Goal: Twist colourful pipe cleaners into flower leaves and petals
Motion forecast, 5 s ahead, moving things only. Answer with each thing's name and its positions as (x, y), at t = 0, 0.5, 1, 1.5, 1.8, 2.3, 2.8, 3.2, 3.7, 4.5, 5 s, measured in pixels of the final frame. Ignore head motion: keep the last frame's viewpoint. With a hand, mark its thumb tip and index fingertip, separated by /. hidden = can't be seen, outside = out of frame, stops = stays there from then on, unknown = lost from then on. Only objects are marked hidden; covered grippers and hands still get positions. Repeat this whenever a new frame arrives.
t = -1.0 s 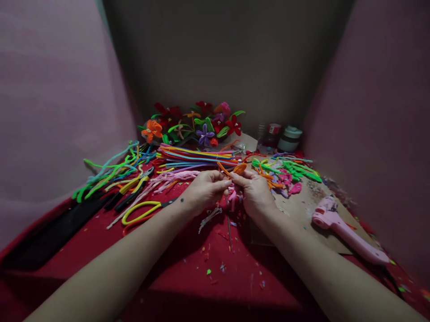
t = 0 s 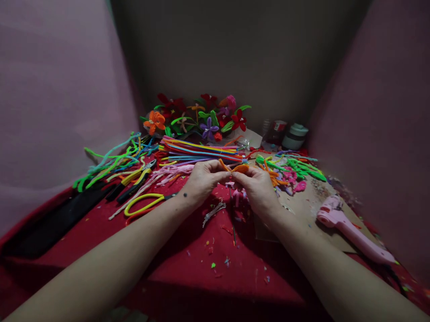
left hand: (234, 175)/(234, 174) (233, 177)/(230, 182) (233, 178)/(233, 180) (232, 180)/(230, 178) (231, 180)/(229, 179) (231, 178)/(229, 173) (230, 180)/(234, 180) (230, 177)/(227, 183) (230, 181)/(227, 187) (237, 179)/(236, 187) (234, 181)/(230, 186)

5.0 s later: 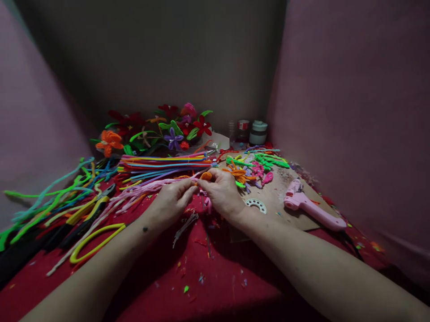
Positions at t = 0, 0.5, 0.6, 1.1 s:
orange pipe cleaner petal: (206, 176) (188, 161) (199, 158) (228, 170)
left hand: (199, 190)/(197, 196) (180, 171)/(180, 176) (190, 164)/(188, 169) (225, 163)/(225, 162)
right hand: (199, 180)/(201, 183) (202, 173)/(197, 190) (184, 194)/(191, 212) (178, 210)/(186, 222)

